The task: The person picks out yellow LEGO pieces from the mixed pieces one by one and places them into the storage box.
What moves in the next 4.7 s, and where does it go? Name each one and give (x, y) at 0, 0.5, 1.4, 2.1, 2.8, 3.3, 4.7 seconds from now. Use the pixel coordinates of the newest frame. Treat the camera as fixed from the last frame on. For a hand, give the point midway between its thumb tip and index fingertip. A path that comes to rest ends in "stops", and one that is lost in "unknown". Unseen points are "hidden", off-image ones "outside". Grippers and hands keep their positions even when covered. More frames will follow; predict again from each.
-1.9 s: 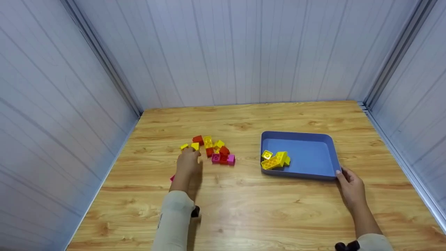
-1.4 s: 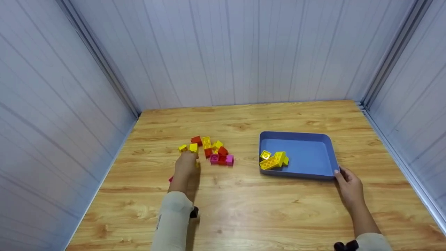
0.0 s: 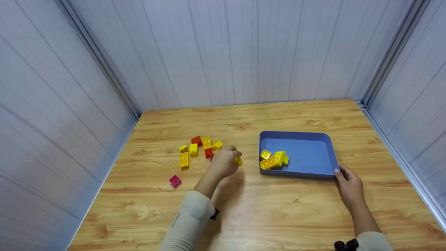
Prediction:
yellow square LEGO brick: (238, 160) (266, 156) (267, 156) (264, 153) stops
left hand: (236, 159) (261, 155) (265, 154) (243, 158) (214, 161) (186, 158) (183, 155)

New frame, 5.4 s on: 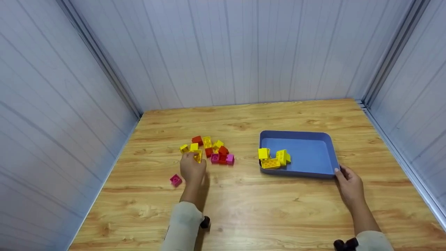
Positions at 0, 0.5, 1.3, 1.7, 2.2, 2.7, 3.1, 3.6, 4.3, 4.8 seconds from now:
long yellow LEGO brick: (198, 157) (217, 158) (245, 161) (264, 159) (274, 160) (270, 160) stops
left hand: (199, 156) (217, 160) (245, 162) (264, 160) (270, 161) (269, 160) (257, 160) (233, 157) (201, 149) (196, 146)

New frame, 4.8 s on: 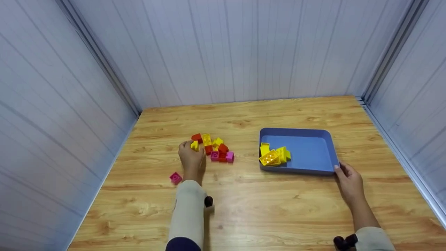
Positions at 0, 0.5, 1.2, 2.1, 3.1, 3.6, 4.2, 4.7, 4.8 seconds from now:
yellow LEGO block: (194, 145) (195, 146) (195, 145) (220, 145) (269, 161) (271, 148) (266, 149) stops
left hand: (196, 143) (197, 145) (196, 146) (219, 149) (266, 165) (268, 152) (269, 146) (250, 149) (245, 149)

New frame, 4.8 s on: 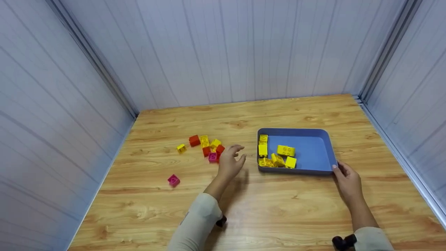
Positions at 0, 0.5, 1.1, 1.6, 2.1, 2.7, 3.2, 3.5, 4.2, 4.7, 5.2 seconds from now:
small yellow LEGO brick: (181, 148) (181, 148) (181, 148) (181, 148) (181, 148) (183, 148) (184, 149) (187, 152) (197, 156) (212, 155) (227, 157)
left hand: (243, 150) (222, 156) (209, 157) (199, 153) (188, 147) (182, 145) (182, 150) (185, 152) (196, 155) (211, 155) (226, 157)

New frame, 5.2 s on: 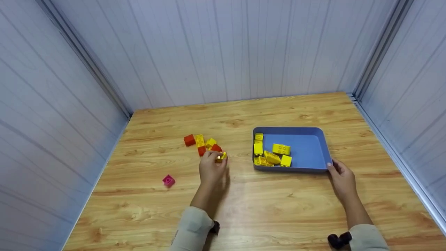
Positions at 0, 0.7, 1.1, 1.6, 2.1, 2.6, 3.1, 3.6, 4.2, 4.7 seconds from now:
small yellow LEGO brick: (222, 156) (240, 156) (253, 158) (259, 153) stops
left hand: (222, 156) (241, 157) (253, 157) (258, 149) (252, 150) (235, 149) (211, 140) stops

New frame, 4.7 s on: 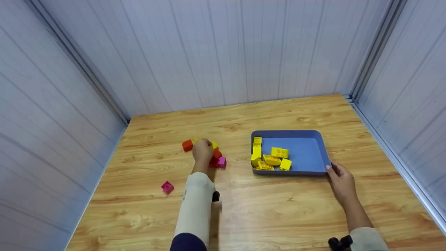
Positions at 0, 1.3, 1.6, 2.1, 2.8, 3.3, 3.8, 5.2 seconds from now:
yellow square LEGO brick: (214, 146) (225, 149) (232, 152) (253, 159) (272, 159) (273, 159) stops
left hand: (208, 144) (221, 149) (228, 152) (248, 159) (269, 158) (268, 161) (261, 162) (208, 151)

